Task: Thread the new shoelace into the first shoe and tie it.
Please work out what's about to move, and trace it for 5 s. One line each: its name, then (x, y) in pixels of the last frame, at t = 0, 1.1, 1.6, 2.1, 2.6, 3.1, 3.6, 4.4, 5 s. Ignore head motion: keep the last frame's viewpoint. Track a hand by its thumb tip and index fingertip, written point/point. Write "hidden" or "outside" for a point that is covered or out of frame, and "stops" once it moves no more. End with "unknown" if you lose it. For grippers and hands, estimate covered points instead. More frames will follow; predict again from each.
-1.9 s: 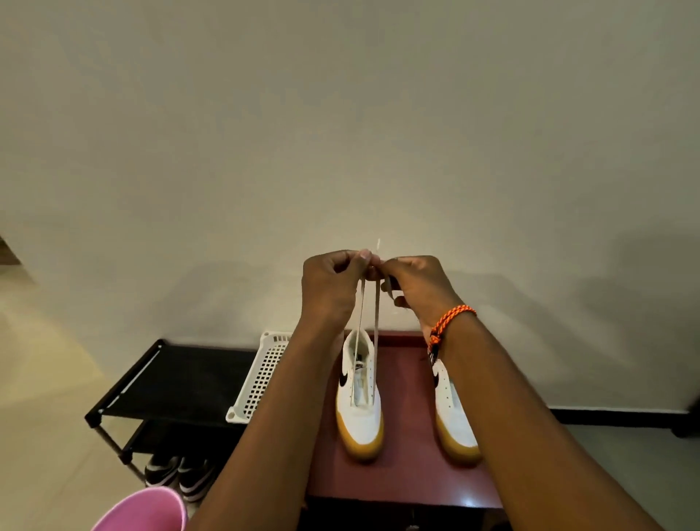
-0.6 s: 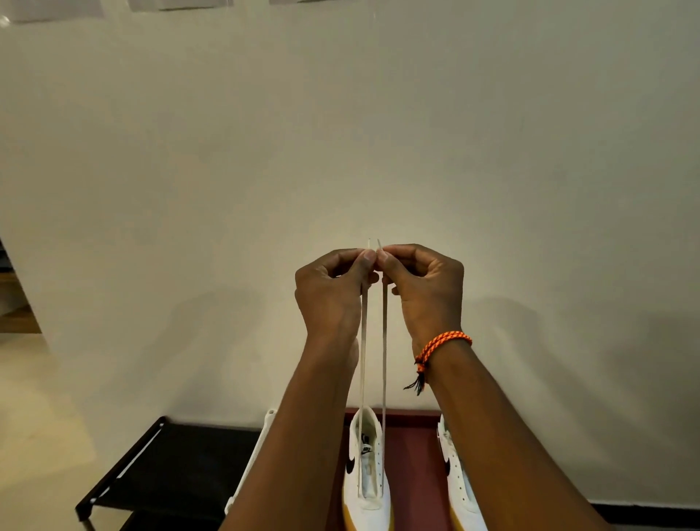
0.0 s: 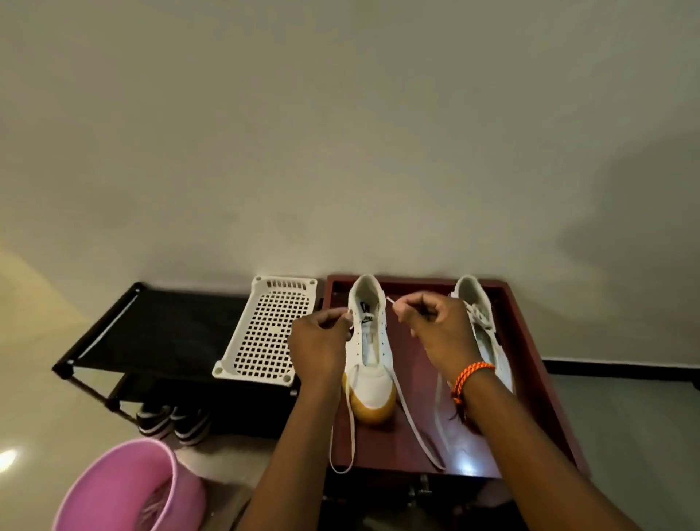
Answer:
white shoelace: (392, 374) (352, 381) (354, 378) (356, 378) (354, 381) (347, 380) (353, 366) (350, 363) (353, 370)
left hand: (348, 312)/(351, 309) (342, 355)/(350, 353) (344, 357)/(352, 354) (356, 359)/(355, 355) (353, 354)/(354, 356) (336, 333)/(337, 326) (352, 328)/(358, 334) (350, 323)/(353, 334) (356, 343)/(354, 355)
right hand: (400, 306)/(397, 310) (369, 355)/(364, 357) (368, 354)/(364, 356) (370, 359)/(363, 361) (367, 358)/(362, 358) (372, 359)/(373, 359) stops

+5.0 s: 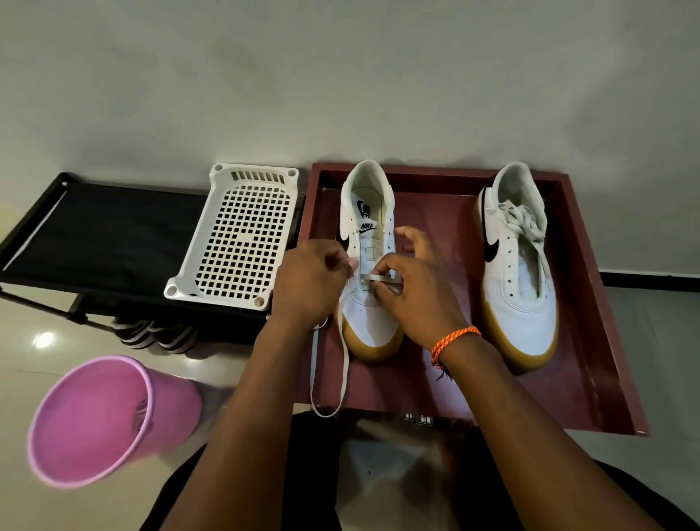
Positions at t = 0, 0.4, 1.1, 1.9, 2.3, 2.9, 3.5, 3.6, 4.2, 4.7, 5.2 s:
white shoelace: (346, 293) (337, 280) (341, 281) (333, 312) (345, 303) (380, 247) (388, 246) (387, 246) (375, 263) (377, 266) (378, 281)
left hand: (350, 258)/(346, 275) (321, 213)/(322, 221) (331, 216)/(339, 230) (321, 241)/(330, 243) (349, 239)/(372, 243) (280, 225)/(300, 231) (343, 252)/(366, 236) (335, 254)/(342, 246) (379, 247)/(389, 250) (381, 248)/(382, 247) (375, 270)/(380, 274)
right hand: (373, 284)/(377, 280) (374, 284)/(375, 279) (375, 284)/(377, 278) (355, 299)/(345, 286) (368, 267)/(356, 260) (484, 212)/(474, 211) (427, 224)/(424, 222) (451, 217)/(448, 216) (394, 248)/(392, 244) (395, 253)/(391, 251) (396, 284)/(398, 269)

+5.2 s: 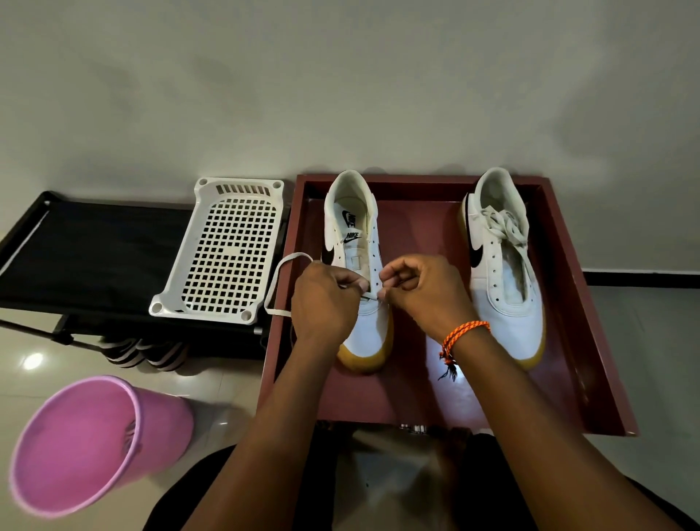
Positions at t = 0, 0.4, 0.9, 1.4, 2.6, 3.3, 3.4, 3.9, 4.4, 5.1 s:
white shoelace: (364, 291) (365, 290) (366, 287) (370, 280) (367, 288) (370, 287) (372, 290) (392, 286) (388, 285) (350, 281)
left hand: (361, 280)/(366, 284) (366, 280)/(370, 284) (382, 292)/(371, 285) (382, 292)/(373, 285) (387, 293)/(373, 279) (381, 298)/(371, 287) (384, 292)/(374, 284) (388, 297)/(374, 281) (389, 305)/(343, 274) (362, 247)/(365, 263)
right hand: (382, 294)/(383, 279) (380, 295)/(381, 280) (385, 282)/(386, 289) (402, 248)/(395, 247) (378, 274)/(383, 288) (379, 268)/(400, 298) (378, 282)/(393, 298) (400, 234)/(411, 255) (429, 258)/(437, 276) (354, 269)/(353, 271)

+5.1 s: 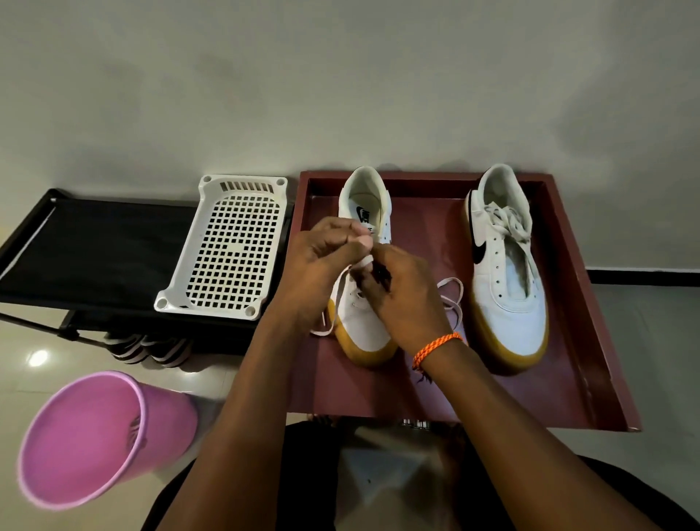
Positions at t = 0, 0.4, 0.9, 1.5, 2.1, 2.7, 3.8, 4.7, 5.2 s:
white shoelace: (352, 276) (377, 235) (375, 258) (379, 260) (377, 274) (381, 278) (383, 278) (398, 277) (394, 269)
left hand: (364, 242)/(368, 258) (317, 209)/(335, 226) (330, 222)/(345, 219) (339, 234)/(359, 221) (377, 249)/(378, 249) (369, 260)/(376, 265) (370, 271)/(382, 279) (387, 277)/(380, 276) (386, 279)/(381, 271)
right hand: (357, 264)/(356, 266) (448, 209)/(439, 207) (405, 222)/(396, 225) (409, 237)/(396, 236) (390, 250)/(383, 247) (393, 267)/(389, 252) (390, 276)/(391, 255) (422, 232)/(409, 236) (395, 241)/(391, 251)

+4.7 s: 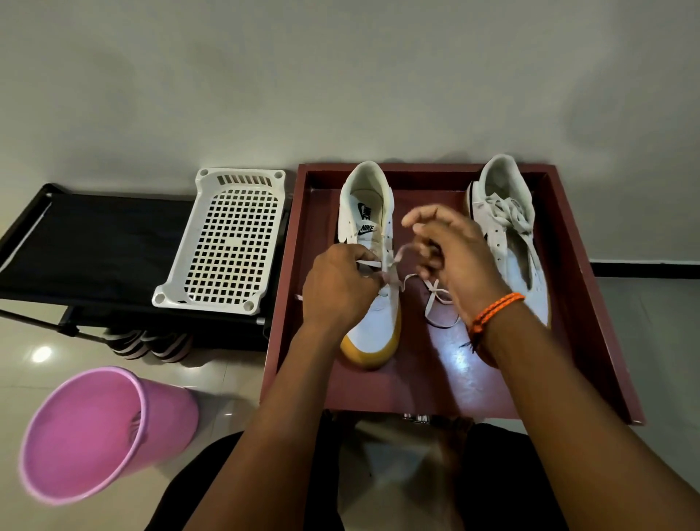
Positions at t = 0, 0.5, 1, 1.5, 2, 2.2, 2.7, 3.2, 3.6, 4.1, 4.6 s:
white shoelace: (398, 272) (394, 263) (388, 273) (403, 262) (406, 249) (412, 261) (385, 261) (374, 264) (366, 267) (374, 265) (362, 267)
left hand: (386, 271)/(379, 270) (386, 273)/(380, 266) (388, 274)/(379, 265) (387, 269)/(376, 255) (382, 276)/(373, 251) (400, 283)/(402, 269) (374, 247)/(386, 248) (332, 211)/(346, 210) (355, 227)/(368, 229) (354, 229)/(360, 250) (353, 228)/(354, 257)
right hand: (422, 226)/(408, 230) (395, 234)/(390, 245) (395, 246)/(402, 271) (405, 222)/(408, 235) (454, 197)/(464, 217) (440, 215)/(435, 209) (396, 251)/(381, 248) (405, 291)/(403, 299) (367, 246)/(355, 247) (401, 263)/(399, 275) (360, 261)/(353, 267)

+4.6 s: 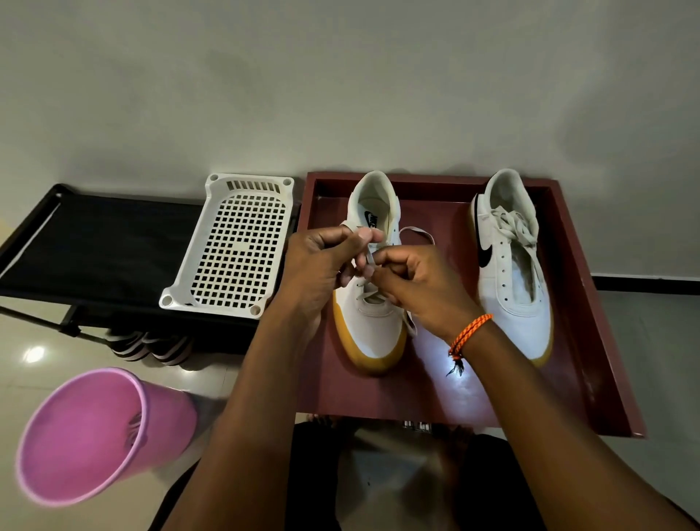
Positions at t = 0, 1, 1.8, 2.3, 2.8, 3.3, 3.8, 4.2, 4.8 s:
left hand: (362, 236)/(362, 264) (336, 252)/(351, 257) (341, 264)/(351, 272) (345, 269)/(354, 270) (350, 261)/(354, 268) (343, 245)/(347, 249) (345, 236)/(352, 246) (357, 266)/(356, 275) (338, 245)/(335, 244)
right hand: (368, 268)/(361, 273) (395, 230)/(390, 229) (377, 275)/(371, 278) (372, 272)/(369, 274) (376, 277)/(375, 276) (380, 269)/(383, 274) stops

